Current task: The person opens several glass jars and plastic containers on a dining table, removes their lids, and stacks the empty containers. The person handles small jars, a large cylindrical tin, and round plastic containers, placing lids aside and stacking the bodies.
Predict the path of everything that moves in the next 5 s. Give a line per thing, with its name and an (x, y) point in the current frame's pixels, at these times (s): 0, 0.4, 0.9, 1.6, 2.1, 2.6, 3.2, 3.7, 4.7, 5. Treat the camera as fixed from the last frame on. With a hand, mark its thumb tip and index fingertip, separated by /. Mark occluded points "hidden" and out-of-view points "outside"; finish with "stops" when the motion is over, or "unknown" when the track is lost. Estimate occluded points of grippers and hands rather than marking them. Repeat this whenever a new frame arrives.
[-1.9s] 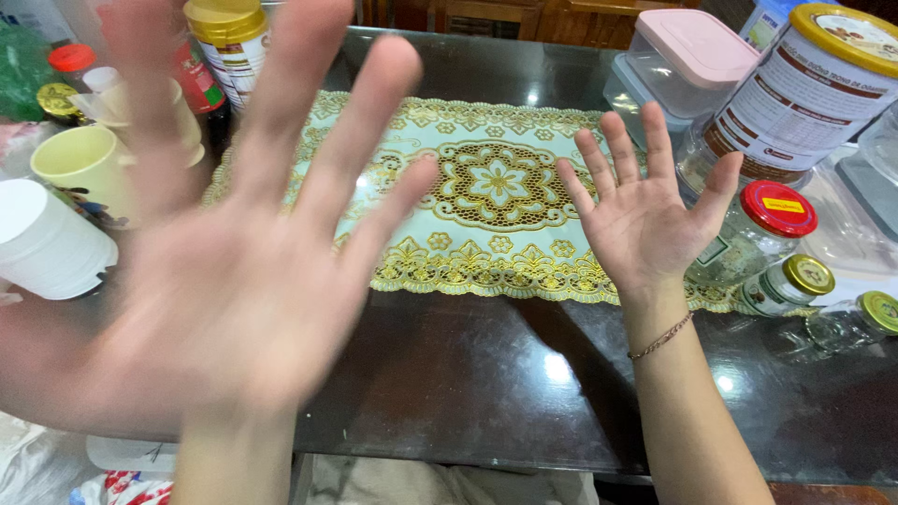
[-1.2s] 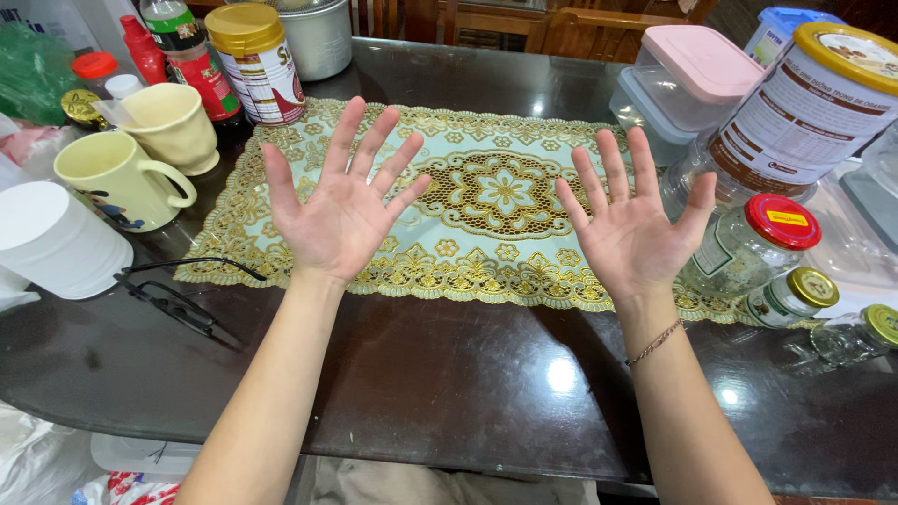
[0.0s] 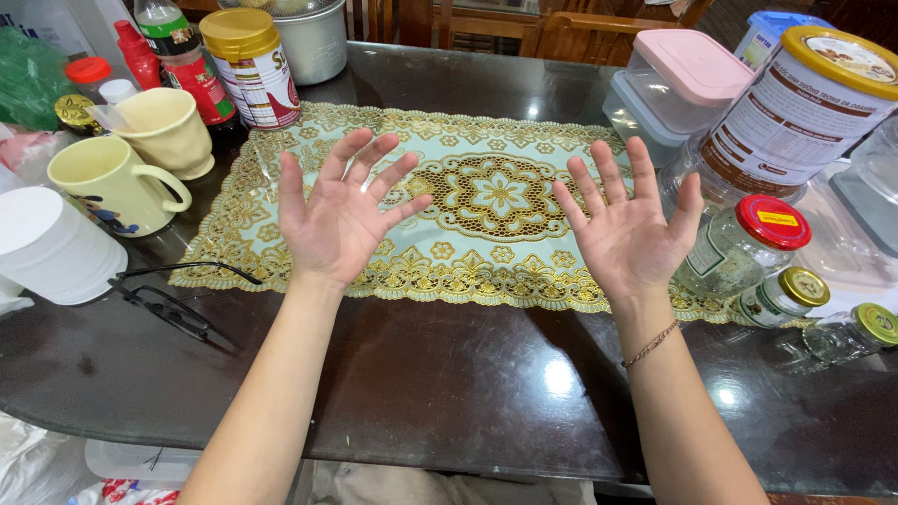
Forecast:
large glass jar: (727, 257) (727, 257) (727, 257) (727, 257) (727, 257) (718, 274) (530, 258) (449, 269) (452, 273) (453, 276)
red jar lid: (773, 222) (773, 222) (773, 222) (773, 222) (773, 222) (761, 236) (548, 217) (455, 227) (471, 227) (478, 225)
left hand: (280, 158)/(366, 135) (297, 149)/(375, 133) (356, 179)/(363, 200) (580, 175)/(624, 152) (806, 270)/(808, 190) (777, 273)/(779, 218) (570, 250)/(569, 196) (475, 269)/(482, 207) (489, 254)/(501, 220) (499, 242)/(498, 215)
right hand: (698, 177)/(633, 145) (702, 173)/(640, 133) (692, 194)/(683, 189) (881, 297)/(803, 187) outside (826, 302)/(862, 252) (576, 271)/(597, 184) (440, 283)/(454, 196) (444, 274)/(469, 214) (443, 275)/(464, 223)

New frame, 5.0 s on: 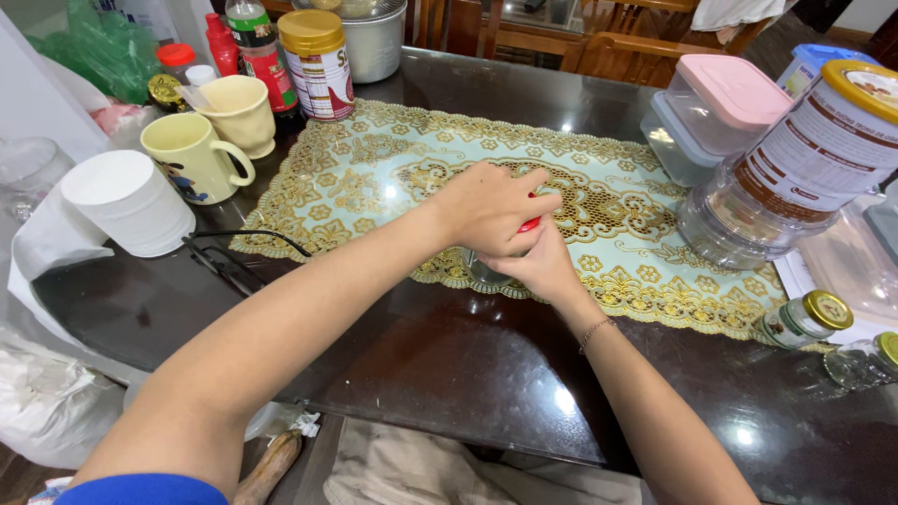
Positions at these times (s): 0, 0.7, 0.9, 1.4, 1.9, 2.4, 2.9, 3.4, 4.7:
large glass jar: (491, 264) (496, 261) (495, 262) (502, 240) (501, 231) (453, 195) (375, 142) (324, 127) (311, 143)
red jar lid: (523, 216) (523, 212) (526, 208) (513, 141) (358, 214) (308, 251) (294, 249) (273, 241) (263, 244)
left hand: (541, 232)/(543, 208) (540, 230)/(542, 203) (546, 221)/(540, 199) (529, 141)/(514, 131) (367, 204)/(350, 189) (318, 266)/(281, 236) (294, 267)/(267, 218) (277, 255)/(240, 208) (392, 189)/(382, 136)
right hand: (485, 259)/(508, 215) (481, 254)/(509, 202) (485, 257)/(511, 202) (478, 252)/(518, 196) (485, 253)/(517, 189) (439, 212)/(464, 151) (361, 154)/(384, 103) (312, 137)/(334, 84) (480, 143)/(479, 97)

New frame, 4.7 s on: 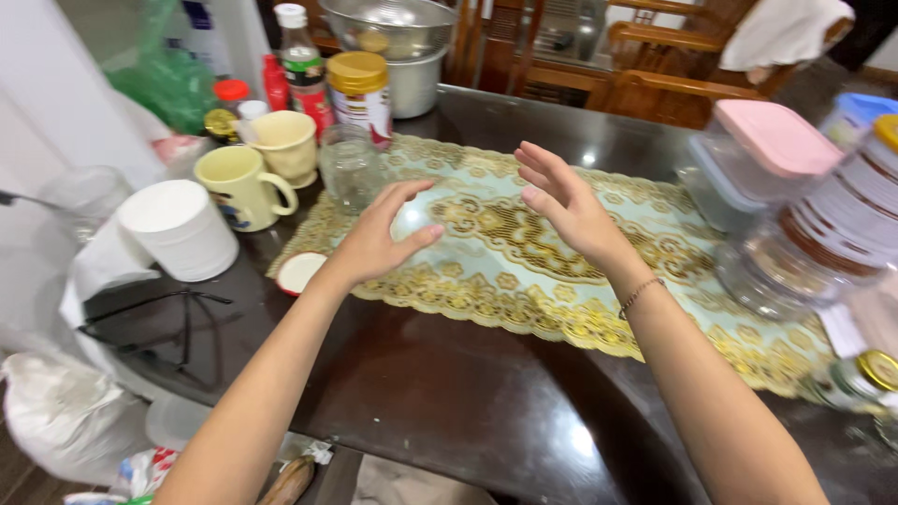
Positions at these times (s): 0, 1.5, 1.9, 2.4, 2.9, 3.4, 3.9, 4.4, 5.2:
small labeled glass jar: (853, 382) (853, 382) (851, 402) (758, 361) (583, 316) hidden hidden hidden (598, 277)
small gold jar lid: (880, 370) (880, 370) (871, 382) (793, 333) (599, 288) (599, 265) (616, 272) (618, 266) (596, 240)
left hand: (438, 234)/(429, 183) outside (873, 403)/(881, 367) (801, 361)/(799, 315) (616, 296)/(599, 271) (617, 258)/(591, 252) (625, 293)/(629, 265) (626, 289)/(640, 255) (629, 260)/(607, 229)
right hand: (526, 194)/(525, 148) outside (845, 413)/outside (730, 360)/(737, 341) (567, 316)/(572, 290) (557, 291)/(581, 249) (572, 287)/(586, 261) (578, 285)/(593, 250) (569, 294)/(586, 255)

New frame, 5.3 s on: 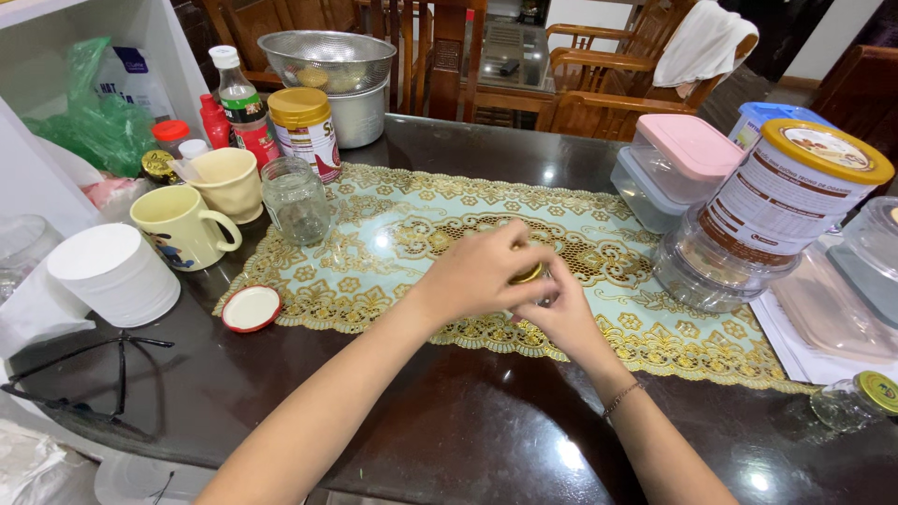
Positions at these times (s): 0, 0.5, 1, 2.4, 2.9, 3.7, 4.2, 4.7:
small labeled glass jar: (533, 295) (511, 283) (404, 249) (353, 221) stops
small gold jar lid: (526, 271) (443, 239) (337, 315) (255, 297) (257, 299) stops
left hand: (552, 284)/(545, 252) (464, 235)/(462, 231) (343, 315)/(343, 295) (276, 311)/(250, 272) (292, 293)/(265, 263) (472, 283)/(466, 263) (664, 320)/(663, 290) (834, 387)/(837, 346)
right hand: (512, 307)/(520, 262) (497, 304)/(501, 261) (393, 274)/(401, 229) (346, 237)/(357, 201) (339, 234)/(357, 188) (689, 270)/(691, 242) outside (850, 403)/outside

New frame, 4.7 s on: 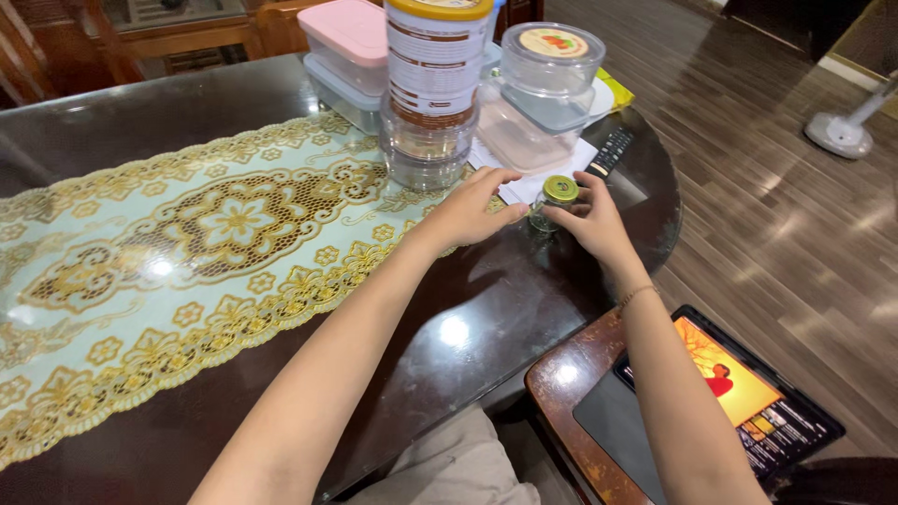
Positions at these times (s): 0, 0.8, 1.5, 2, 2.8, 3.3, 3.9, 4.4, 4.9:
small clear glass jar: (550, 210) (534, 220) (326, 249) (185, 277) (200, 280) (176, 303) (76, 344) outside outside
small green-gold jar lid: (560, 188) (541, 195) (331, 216) (187, 242) (159, 259) (112, 314) outside outside outside
left hand: (523, 211)/(518, 176) (545, 218)/(554, 173) (352, 242)/(337, 197) (209, 263)/(175, 219) (200, 267)/(160, 229) (152, 311)/(115, 278) outside outside outside
right hand: (548, 212)/(573, 176) (526, 225)/(531, 189) (348, 256)/(331, 215) (214, 284)/(182, 234) (226, 293)/(188, 234) (190, 337)/(162, 285) (95, 373)/(66, 323) outside outside

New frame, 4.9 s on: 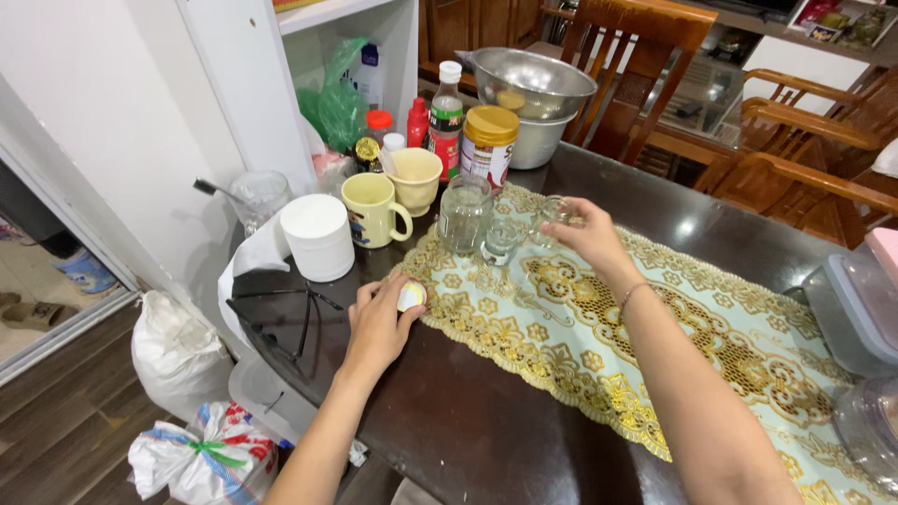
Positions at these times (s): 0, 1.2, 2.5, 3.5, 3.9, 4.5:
small labeled glass jar: (500, 244) (507, 216) (436, 244) stops
small clear glass jar: (553, 222) (529, 213) (465, 255) (452, 253) stops
left hand: (422, 311)/(407, 277) (520, 237)/(521, 222) (437, 254)/(441, 222) (747, 339)/(752, 293) outside outside
right hand: (544, 228)/(556, 205) (527, 224)/(528, 193) (467, 273)/(475, 235) (855, 399)/(876, 358) outside outside

